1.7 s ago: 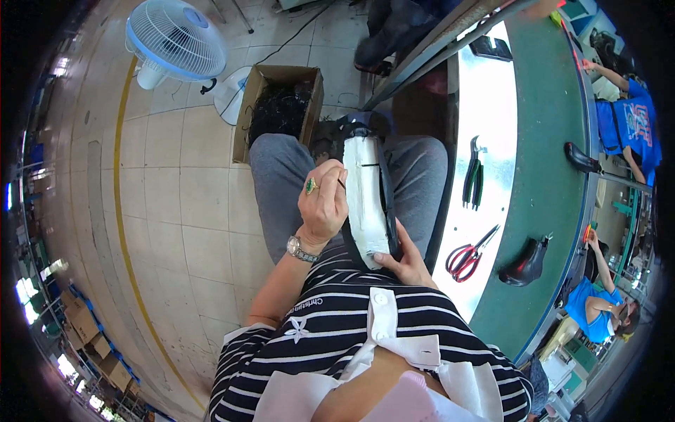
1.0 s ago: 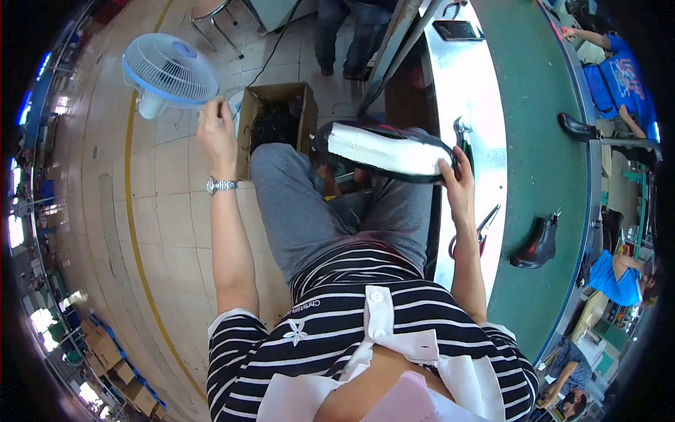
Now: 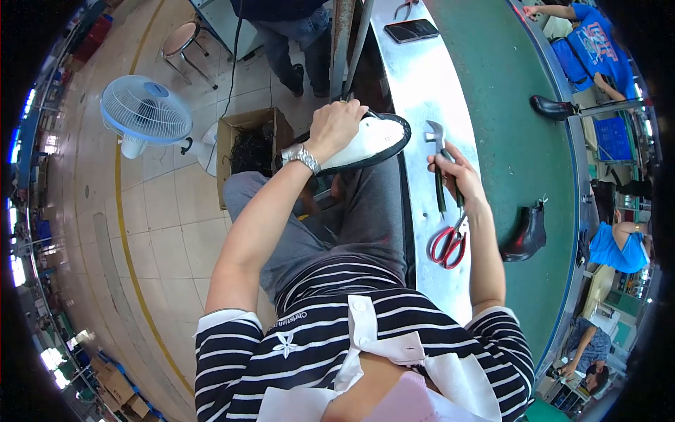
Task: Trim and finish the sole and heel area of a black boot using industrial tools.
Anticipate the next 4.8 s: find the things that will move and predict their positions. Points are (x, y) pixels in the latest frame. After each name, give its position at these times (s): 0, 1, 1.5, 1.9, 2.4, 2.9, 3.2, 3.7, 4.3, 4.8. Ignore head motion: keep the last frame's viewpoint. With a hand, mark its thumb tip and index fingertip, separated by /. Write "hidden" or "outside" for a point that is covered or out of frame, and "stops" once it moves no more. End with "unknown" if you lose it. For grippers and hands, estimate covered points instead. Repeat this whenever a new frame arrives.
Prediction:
black boot with white insole: (353, 145) (349, 161) (341, 154) (339, 154) (342, 152) (338, 150) (336, 149) (336, 150) (336, 148) (344, 153)
lasting pliers with dark green handles: (443, 160) (394, 166) (388, 144) (403, 136) (397, 136) (388, 107) (382, 113) (368, 136) (380, 145) (365, 179)
left hand: (366, 109)/(351, 116) (364, 184)/(361, 139) (366, 177)/(358, 139) (366, 170)/(356, 132) (367, 169)/(357, 132) (369, 168)/(356, 132) (368, 165)/(354, 132) (366, 162)/(354, 136) (363, 152)/(350, 127) (339, 175)/(336, 131)
right hand: (447, 149)/(440, 139) (400, 181)/(394, 144) (398, 159)/(391, 124) (404, 140)/(399, 112) (400, 147)/(399, 119) (390, 121)/(399, 82) (386, 138)/(385, 99) (387, 148)/(373, 108) (387, 147)/(386, 115) (371, 180)/(364, 154)

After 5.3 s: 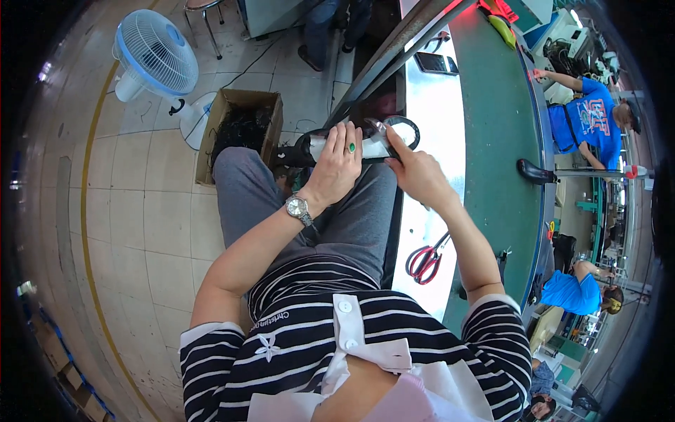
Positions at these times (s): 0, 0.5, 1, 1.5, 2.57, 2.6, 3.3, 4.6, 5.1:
black boot with white insole: (356, 145) (357, 143) (356, 141) (361, 142) (350, 168) (351, 177) (302, 203) (312, 201) (312, 207)
lasting pliers with dark green handles: (387, 146) (393, 125) (378, 138) (358, 139) (385, 142) (383, 150) (342, 187) (329, 218) (311, 148)
left hand: (352, 160)/(356, 129) (355, 161)/(357, 135) (358, 161)/(354, 125) (332, 166)/(336, 128) (327, 186)/(303, 122) (328, 190)/(295, 127) (284, 212)/(278, 203) (307, 195)/(302, 170) (310, 197)/(307, 167)
right hand: (393, 161)/(389, 123) (389, 149)/(404, 110) (380, 159)/(378, 117) (358, 162)/(366, 121) (387, 156)/(388, 126) (387, 167)/(387, 136) (342, 202)/(334, 157) (359, 237)/(323, 206) (320, 167)/(298, 125)

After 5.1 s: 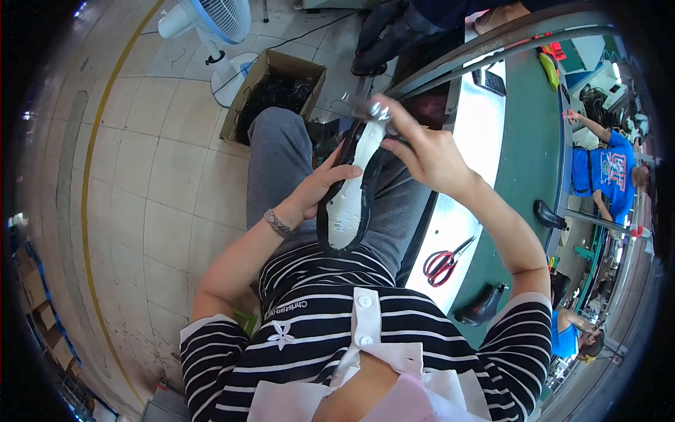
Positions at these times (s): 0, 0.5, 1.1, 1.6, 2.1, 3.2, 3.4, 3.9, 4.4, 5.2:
lasting pliers with dark green handles: (386, 122) (362, 145) (361, 156) (394, 189) (368, 224) (350, 182) (366, 211) (351, 232) (306, 284) (343, 219)
left hand: (357, 173)/(354, 144) (353, 169)/(344, 145) (355, 178)/(351, 149) (322, 165)/(346, 160) (334, 179)/(343, 160) (346, 212)/(340, 173) (312, 194)/(337, 184) (326, 198)/(330, 175) (349, 247)/(350, 227) (352, 248)/(351, 225)
right hand: (387, 143)/(382, 95) (382, 161)/(356, 122) (381, 177)/(362, 138) (399, 207)/(386, 168) (382, 240)/(358, 208) (368, 199)/(344, 159) (406, 223)/(358, 197) (402, 236)/(346, 222) (347, 273)/(302, 272) (375, 231)/(340, 202)

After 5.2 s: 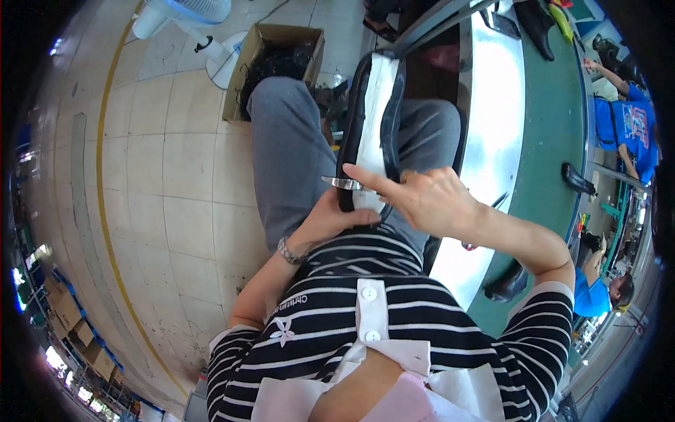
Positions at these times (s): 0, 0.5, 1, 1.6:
black boot with white insole: (372, 132) (373, 141) (378, 144) (378, 177)
lasting pliers with dark green handles: (361, 187) (384, 78) (456, 172) (430, 232)
left hand: (375, 218)/(372, 192) (389, 139)/(372, 105) (372, 205)/(354, 116) (369, 227)/(361, 152)
right hand: (399, 197)/(354, 167) (405, 96)/(377, 50) (461, 159)/(440, 158) (421, 217)/(415, 239)

